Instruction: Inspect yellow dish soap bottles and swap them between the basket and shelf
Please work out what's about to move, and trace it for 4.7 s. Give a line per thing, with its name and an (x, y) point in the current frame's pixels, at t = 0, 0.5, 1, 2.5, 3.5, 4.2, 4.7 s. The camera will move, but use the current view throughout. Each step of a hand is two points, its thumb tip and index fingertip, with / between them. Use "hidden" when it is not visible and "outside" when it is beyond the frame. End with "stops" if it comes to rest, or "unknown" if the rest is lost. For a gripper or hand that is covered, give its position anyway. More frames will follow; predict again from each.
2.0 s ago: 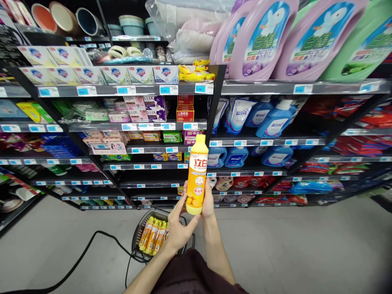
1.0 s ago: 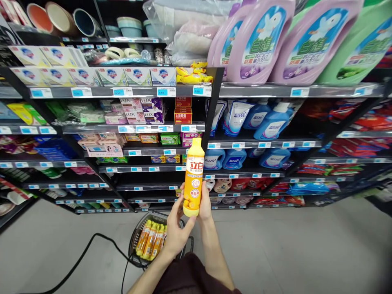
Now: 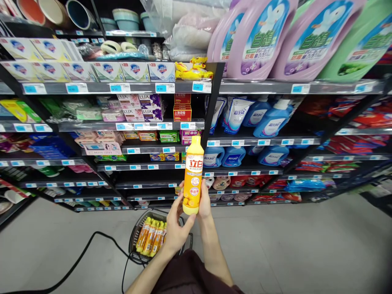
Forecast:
yellow dish soap bottle: (193, 176) (193, 175) (193, 175) (200, 187) (201, 190) (204, 186) (202, 185)
left hand: (192, 213)/(182, 194) (192, 213)/(182, 194) (192, 213)/(182, 194) (194, 219)/(198, 218) (204, 230)/(191, 205) (202, 224)/(192, 205) (202, 222)/(191, 203)
right hand: (203, 179)/(185, 180) (202, 178)/(184, 180) (203, 178)/(185, 180) (211, 176)/(196, 174) (211, 176)/(190, 182) (214, 174)/(195, 173) (213, 172)/(192, 174)

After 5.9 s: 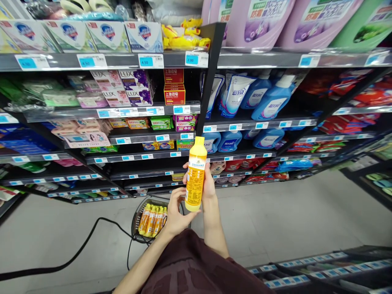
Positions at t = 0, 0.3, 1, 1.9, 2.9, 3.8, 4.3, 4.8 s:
yellow dish soap bottle: (196, 174) (196, 174) (199, 175) (195, 177) (196, 177) (191, 187) (187, 189) (187, 190)
left hand: (199, 209)/(187, 194) (199, 209)/(187, 193) (201, 210)/(190, 195) (197, 212)/(186, 196) (189, 205)/(192, 198) (183, 196)/(193, 200) (177, 198)/(190, 202) (177, 200)/(190, 203)

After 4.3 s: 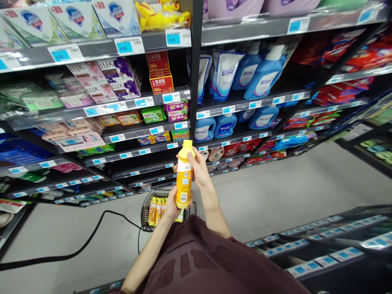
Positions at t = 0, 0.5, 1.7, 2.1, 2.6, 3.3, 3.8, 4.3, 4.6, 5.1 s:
yellow dish soap bottle: (185, 175) (185, 175) (188, 170) (195, 170) (192, 169) (191, 169) (188, 171) stops
left hand: (177, 184)/(191, 187) (177, 186)/(191, 188) (193, 189)/(183, 182) (203, 193)/(193, 180) (200, 193)/(192, 180) (199, 192)/(191, 180) (195, 194)/(187, 181) (183, 184)/(189, 182) (179, 181)/(187, 181) (180, 182)/(187, 181)
right hand: (188, 152)/(184, 149) (188, 154)/(183, 153) (191, 149)/(191, 146) (199, 147)/(190, 145) (196, 149)/(186, 148) (196, 147)/(185, 148) (193, 148)/(183, 150) (197, 144)/(185, 148) stops

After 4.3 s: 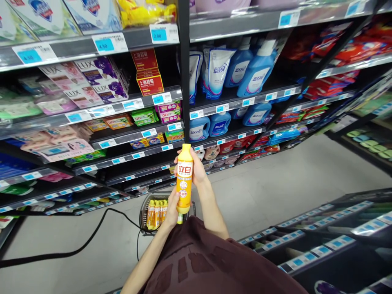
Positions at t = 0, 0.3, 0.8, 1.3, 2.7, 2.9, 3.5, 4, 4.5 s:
yellow dish soap bottle: (184, 178) (184, 178) (185, 178) (186, 180) (194, 177) (194, 177) (197, 177) stops
left hand: (179, 191)/(185, 188) (174, 188)/(183, 186) (176, 189)/(184, 186) (178, 192)/(184, 188) (195, 202)/(183, 180) (195, 203)/(188, 183) (198, 203)/(191, 183) (201, 210)/(192, 181) (202, 209)/(192, 179)
right hand: (191, 148)/(179, 153) (191, 147)/(177, 153) (191, 147)/(180, 153) (189, 150)/(182, 154) (202, 154)/(197, 152) (201, 152)/(194, 152) (202, 147)/(199, 154) (201, 148)/(198, 153) (204, 147)/(201, 152)

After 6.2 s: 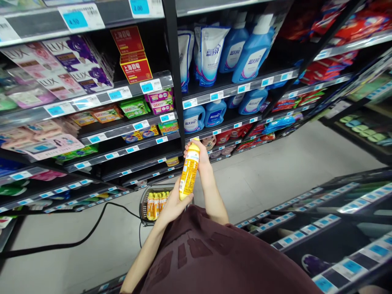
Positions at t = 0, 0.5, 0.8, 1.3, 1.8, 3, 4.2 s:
yellow dish soap bottle: (189, 170) (190, 171) (190, 172) (190, 172) (187, 170) (184, 174) (181, 177)
left hand: (192, 193)/(185, 174) (189, 197)/(184, 174) (188, 198)/(184, 175) (191, 200)/(185, 175) (193, 196)/(185, 178) (174, 191)/(186, 185) (172, 192)/(189, 195)
right hand: (192, 140)/(191, 145) (192, 140)/(191, 145) (192, 140)/(191, 146) (191, 141)/(190, 147) (187, 143)/(187, 148) (197, 147)/(188, 146) (190, 141)/(184, 148)

